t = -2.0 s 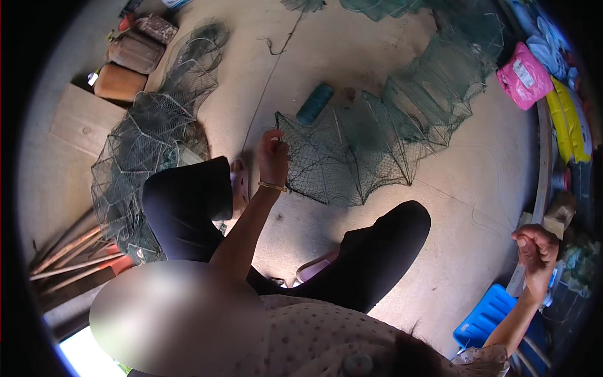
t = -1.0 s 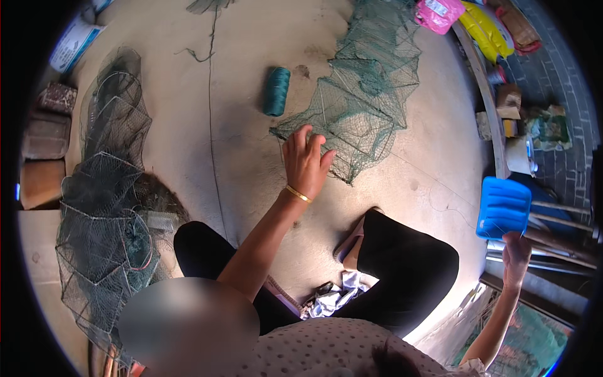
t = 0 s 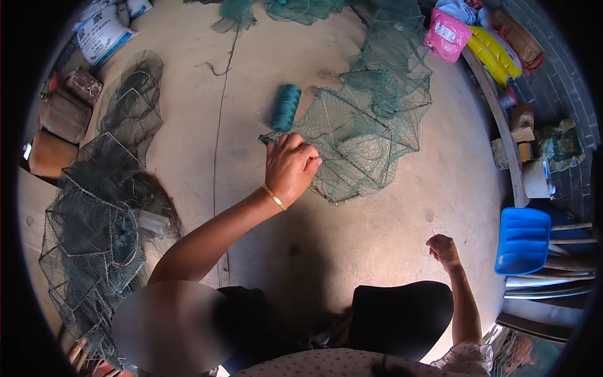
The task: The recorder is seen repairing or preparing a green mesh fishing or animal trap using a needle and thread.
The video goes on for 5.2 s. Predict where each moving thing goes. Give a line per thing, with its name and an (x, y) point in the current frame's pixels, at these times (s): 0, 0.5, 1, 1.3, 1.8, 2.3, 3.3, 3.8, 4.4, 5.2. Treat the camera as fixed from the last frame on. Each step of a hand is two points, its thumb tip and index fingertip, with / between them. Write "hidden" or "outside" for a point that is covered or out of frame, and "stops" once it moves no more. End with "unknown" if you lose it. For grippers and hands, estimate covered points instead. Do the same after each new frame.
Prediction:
green mesh fishing trap: (367, 104) (370, 116) (373, 112) (374, 112) (378, 116) (380, 117) (377, 116) (378, 114) stops
metal needle with thread: (433, 235) (439, 191) (372, 155) (374, 157) (380, 168) (374, 174) (366, 159) (362, 153) (359, 156) (359, 161)
left hand: (316, 162)/(313, 159) (342, 179)/(340, 178) (353, 178)/(351, 178) (354, 176)/(352, 174) (360, 173)/(360, 163) (361, 165)/(363, 164) (349, 160)/(347, 158) (347, 155)/(346, 154) (345, 151)/(344, 152) (351, 160)/(349, 158)
right hand: (430, 242)/(427, 246) (433, 197)/(430, 193) (376, 158)/(379, 158) (376, 161)/(378, 163) (374, 179)/(373, 182) (371, 186)/(368, 187) (378, 160)/(374, 158) (375, 158)/(371, 155) (370, 160)/(367, 156) (371, 166)/(365, 156)

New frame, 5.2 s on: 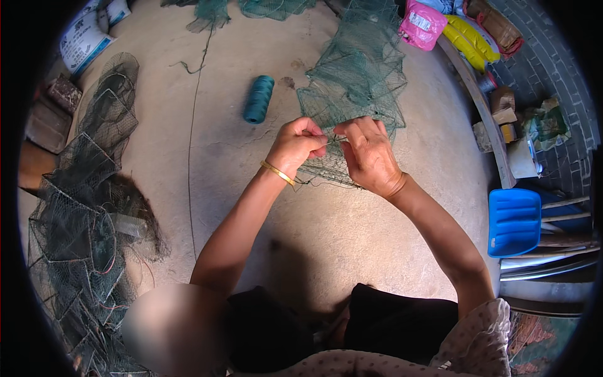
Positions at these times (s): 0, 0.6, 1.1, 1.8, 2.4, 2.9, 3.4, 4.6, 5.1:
green mesh fishing trap: (353, 87) (356, 86) (350, 88) (345, 103) (352, 110) (352, 104) (353, 108) (349, 119) (350, 119)
metal needle with thread: (334, 139) (324, 142) (367, 226) hidden hidden (340, 162) (332, 202) (349, 170) (348, 169)
left hand: (326, 141)/(324, 138) (318, 139)/(318, 139) (318, 141)/(317, 142) (299, 134)/(296, 135) (326, 176)/(327, 166) (330, 180)/(333, 175) (337, 181)/(337, 173) (339, 183)/(332, 181) (340, 183)/(331, 182)
right hand: (347, 144)/(339, 132) (336, 150)/(331, 145) (381, 216)/(381, 207) (445, 365)/(445, 368) (449, 308)/(449, 309) (345, 159)/(350, 162) (342, 215)/(336, 207) (363, 176)/(363, 172) (363, 173)/(362, 172)

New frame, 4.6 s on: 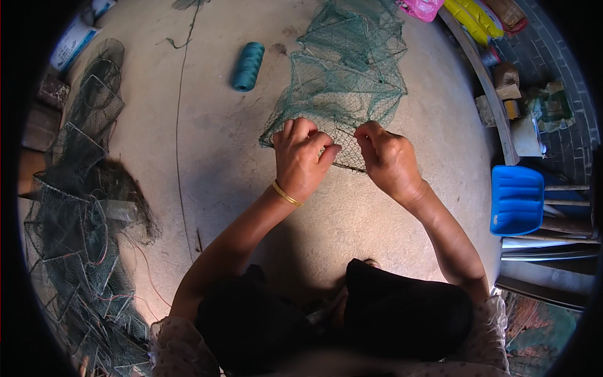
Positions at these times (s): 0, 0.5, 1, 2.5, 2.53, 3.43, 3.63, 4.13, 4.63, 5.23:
metal needle with thread: (346, 132) (344, 132) (347, 132) (343, 133) (343, 133) (337, 137) (342, 138) (348, 146) stops
left hand: (335, 148)/(327, 146) (336, 147)/(326, 146) (335, 147)/(328, 146) (327, 146)/(319, 134) (327, 146)/(319, 134) (330, 148)/(326, 128) (332, 148)/(327, 129) (327, 150)/(327, 145) (327, 153)/(328, 149) (330, 152)/(329, 150)
right hand: (361, 139)/(362, 135) (361, 136)/(361, 134) (365, 135)/(363, 132) (357, 138)/(356, 136) (357, 138)/(356, 136) (352, 141)/(352, 137) (354, 144)/(354, 141) (357, 149)/(357, 146) stops

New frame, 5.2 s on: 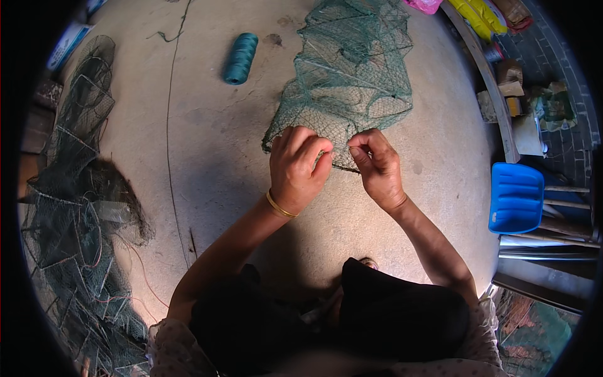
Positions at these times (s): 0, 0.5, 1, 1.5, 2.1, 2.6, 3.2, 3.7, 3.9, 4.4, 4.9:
metal needle with thread: (342, 147) (343, 144) (343, 140) (351, 144) (360, 143) (351, 138) (346, 141) (345, 143) (343, 143) (347, 146) (355, 155)
right hand: (353, 150)/(353, 146) (353, 150)/(356, 144) (367, 149)/(363, 143) (378, 156)/(370, 146) (386, 159)/(376, 144) (378, 153)/(367, 137) (374, 152)/(363, 143) (361, 155)/(360, 151) (360, 152)/(360, 149) (354, 151)/(358, 148) (364, 157)/(377, 148)

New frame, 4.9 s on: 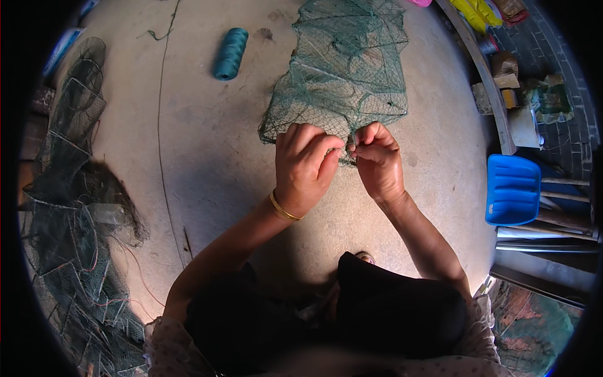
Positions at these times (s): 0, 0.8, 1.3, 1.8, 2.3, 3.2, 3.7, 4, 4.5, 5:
green mesh fishing trap: (344, 74) (340, 75) (340, 73) (339, 73) (338, 70) (344, 61) (336, 63) (344, 64) (343, 67) (345, 69)
metal needle with thread: (347, 148) (344, 144) (344, 142) (336, 141) (322, 133) (348, 114) (510, 206) (497, 285) hidden hidden
left hand: (335, 150)/(339, 143) (326, 145)/(328, 140) (324, 144)/(324, 138) (326, 146)/(327, 141) (328, 147)/(329, 143) (337, 141)/(335, 140) (325, 136)/(324, 134) (321, 136)/(328, 126) (315, 138)/(324, 129) (310, 134)/(319, 125)
right hand: (356, 150)/(369, 140) (359, 149)/(355, 140) (364, 149)/(356, 141) (356, 149)/(347, 143) (325, 140)/(321, 130) (358, 117)/(357, 116) (515, 231)/(518, 210) (506, 284)/(506, 293) (495, 327)/(499, 331) (506, 309)/(512, 309)

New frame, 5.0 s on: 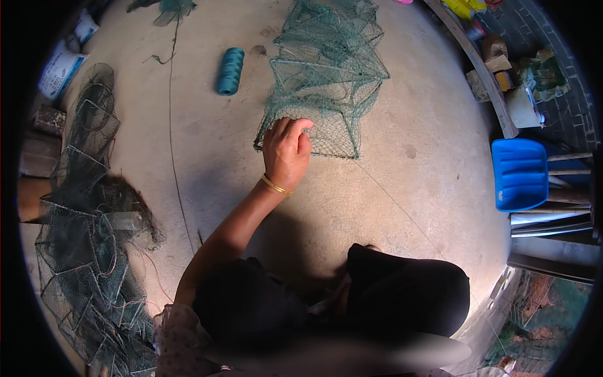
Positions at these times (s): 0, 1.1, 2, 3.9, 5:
metal needle with thread: hidden (348, 105) (339, 111) hidden (322, 208)
right hand: (525, 296)/(531, 295) (365, 117)/(359, 115) (359, 129)/(355, 124) (472, 300)/(474, 300) (329, 185)/(316, 174)

